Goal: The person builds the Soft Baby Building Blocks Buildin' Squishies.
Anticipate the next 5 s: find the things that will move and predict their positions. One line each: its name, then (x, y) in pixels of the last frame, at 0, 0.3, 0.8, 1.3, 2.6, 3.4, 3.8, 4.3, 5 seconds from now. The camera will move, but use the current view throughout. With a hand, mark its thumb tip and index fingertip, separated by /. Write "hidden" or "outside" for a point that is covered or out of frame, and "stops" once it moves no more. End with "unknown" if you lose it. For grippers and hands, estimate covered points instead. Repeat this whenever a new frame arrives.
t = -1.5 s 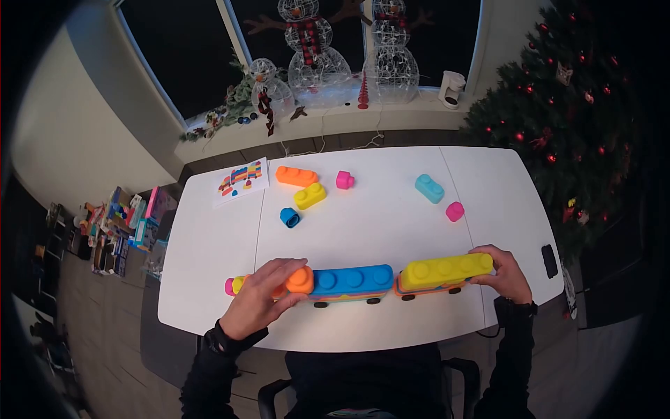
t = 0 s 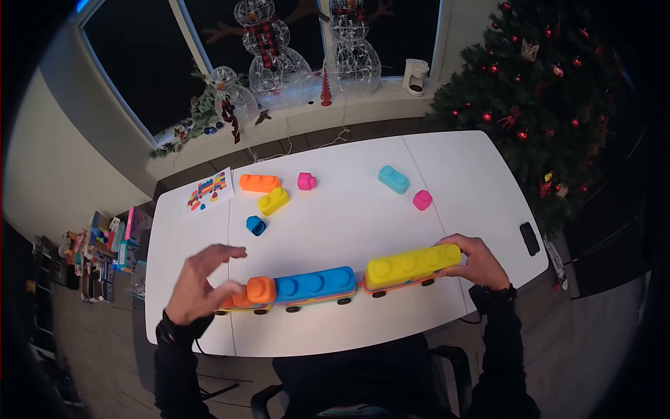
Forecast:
multicolored toy block train: (335, 286) (337, 282) (355, 269) (354, 270) (360, 298) (337, 298) (326, 287) stops
light blue two-stud block: (394, 179) (394, 179) (399, 178) (395, 179) (414, 258) stops
pink single-stud block: (422, 200) (422, 200) (422, 200) (422, 200) (422, 200) (422, 200) (422, 198) (459, 225) (448, 255)
left hand: (249, 288)/(240, 254) (255, 197)/(252, 191) (387, 185)/(396, 168) (389, 186)/(393, 170) (416, 277)/(409, 255) (222, 273)/(213, 246) (223, 313)/(203, 284) (227, 306)/(212, 287) (229, 305)/(213, 285)
right hand: (438, 274)/(437, 244) (437, 274)/(435, 247) (436, 276)/(433, 249) (434, 277)/(430, 249) (429, 274)/(427, 250) (444, 201)/(445, 192) (418, 203)/(422, 188) (463, 234)/(456, 207) (447, 271)/(437, 237)

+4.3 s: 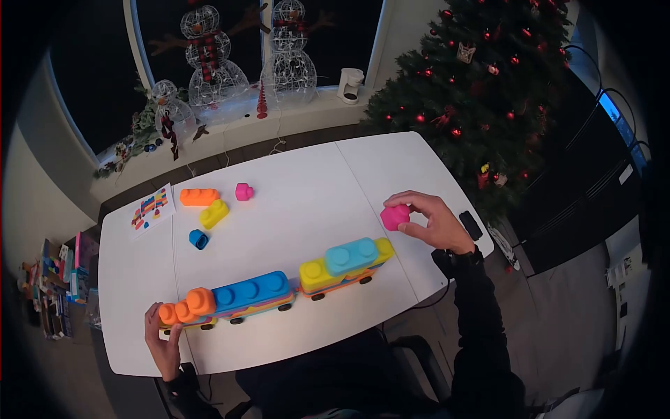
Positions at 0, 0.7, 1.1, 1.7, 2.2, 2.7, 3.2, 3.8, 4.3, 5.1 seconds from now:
multicolored toy block train: (275, 292) (275, 292) (280, 290) (284, 264) (283, 238) (285, 226) stops
light blue two-stud block: (351, 256) (351, 256) (357, 252) (361, 222) (354, 196) (356, 184) stops
pink single-stud block: (395, 217) (387, 246) (391, 240) (392, 212) (386, 189) (385, 178) stops
left hand: (181, 323)/(164, 305) (183, 322)/(164, 303) (192, 322)/(167, 302) (197, 297)/(174, 277) (199, 273)/(175, 254) (204, 262)/(179, 245) (200, 264)/(166, 239) (239, 308)/(251, 326) (256, 308)/(255, 330) (260, 309)/(267, 313)
right hand: (400, 224)/(389, 200) (389, 260)/(374, 230) (365, 278)/(361, 248) (368, 247)/(367, 229) (364, 228)/(363, 215) (366, 218)/(366, 204) (369, 219)/(370, 200) (328, 280)/(323, 303) (318, 282)/(326, 304) (310, 289)/(321, 307)

